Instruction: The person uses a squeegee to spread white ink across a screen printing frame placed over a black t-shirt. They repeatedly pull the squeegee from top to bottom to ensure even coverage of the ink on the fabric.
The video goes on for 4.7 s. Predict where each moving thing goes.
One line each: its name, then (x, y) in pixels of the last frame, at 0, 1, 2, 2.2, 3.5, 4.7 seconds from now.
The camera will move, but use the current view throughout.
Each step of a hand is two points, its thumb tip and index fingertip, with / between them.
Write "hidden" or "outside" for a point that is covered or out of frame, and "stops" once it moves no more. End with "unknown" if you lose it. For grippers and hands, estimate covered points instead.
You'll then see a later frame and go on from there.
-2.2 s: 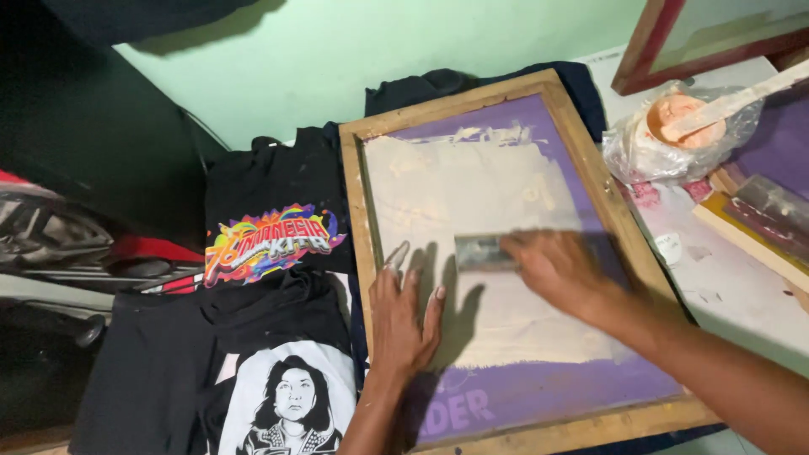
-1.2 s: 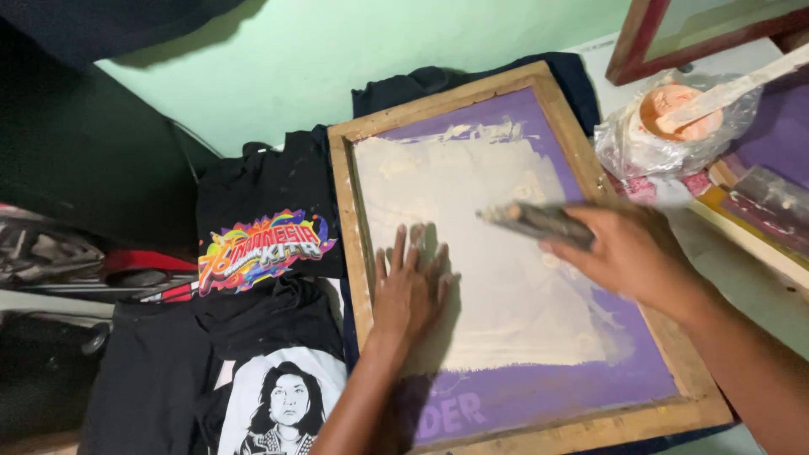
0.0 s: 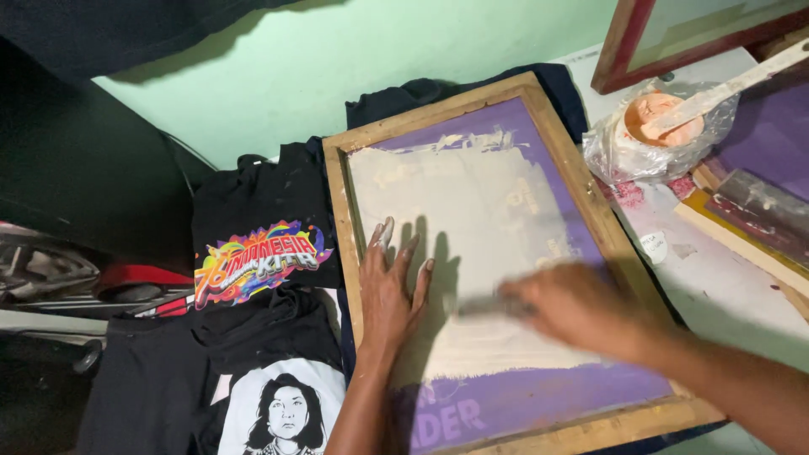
small metal squeegee with yellow blade: (506, 306) (545, 322) (597, 275) (590, 276) (620, 270) (502, 289)
left hand: (431, 262)/(421, 238) (431, 268)/(421, 243) (534, 366)/(563, 316) (513, 358)/(565, 318) (493, 284)/(479, 237) (402, 233)/(396, 212)
right hand: (531, 317)/(511, 302) (577, 330)/(550, 309) (588, 274)/(578, 256) (582, 272)/(570, 254) (618, 274)/(606, 252) (513, 298)/(489, 285)

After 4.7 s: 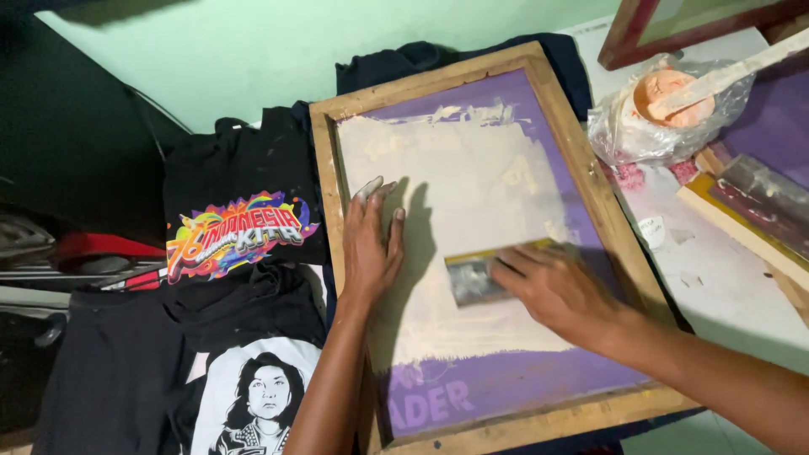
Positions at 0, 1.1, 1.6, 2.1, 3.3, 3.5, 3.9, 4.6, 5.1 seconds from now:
small metal squeegee with yellow blade: (501, 273) (490, 291) (437, 162) (475, 277) (444, 280) (392, 173) (380, 196) (436, 366) (457, 275)
left hand: (399, 211)/(393, 188) (431, 227)/(429, 213) (424, 198)/(421, 175) (440, 315)/(445, 293) (402, 307)/(412, 283) (349, 182)/(368, 158) (347, 212)/(363, 194) (392, 399)/(412, 369) (425, 293)/(430, 285)
right hand: (512, 282)/(487, 268) (504, 296)/(479, 287) (473, 172)/(454, 157) (520, 283)/(498, 281) (478, 291)/(457, 268) (419, 182)/(415, 163) (406, 203)/(403, 188) (480, 368)/(464, 358) (491, 282)/(472, 255)

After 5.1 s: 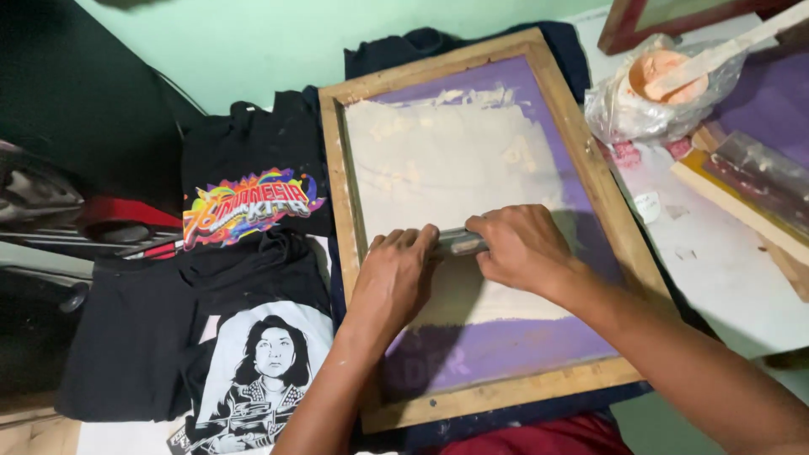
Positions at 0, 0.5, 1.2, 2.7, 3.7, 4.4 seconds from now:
small metal squeegee with yellow blade: (455, 244) (485, 288) (503, 264) (459, 111) (488, 274) (433, 124)
left hand: (424, 259)/(429, 250) (459, 301)/(455, 291) (470, 278)/(481, 266) (431, 116)/(434, 112) (446, 297)/(462, 261) (414, 131)/(417, 119)
right hand: (489, 252)/(471, 228) (516, 295)/(498, 282) (530, 283)/(520, 263) (481, 126)/(480, 105) (521, 287)/(504, 271) (459, 135)/(456, 123)

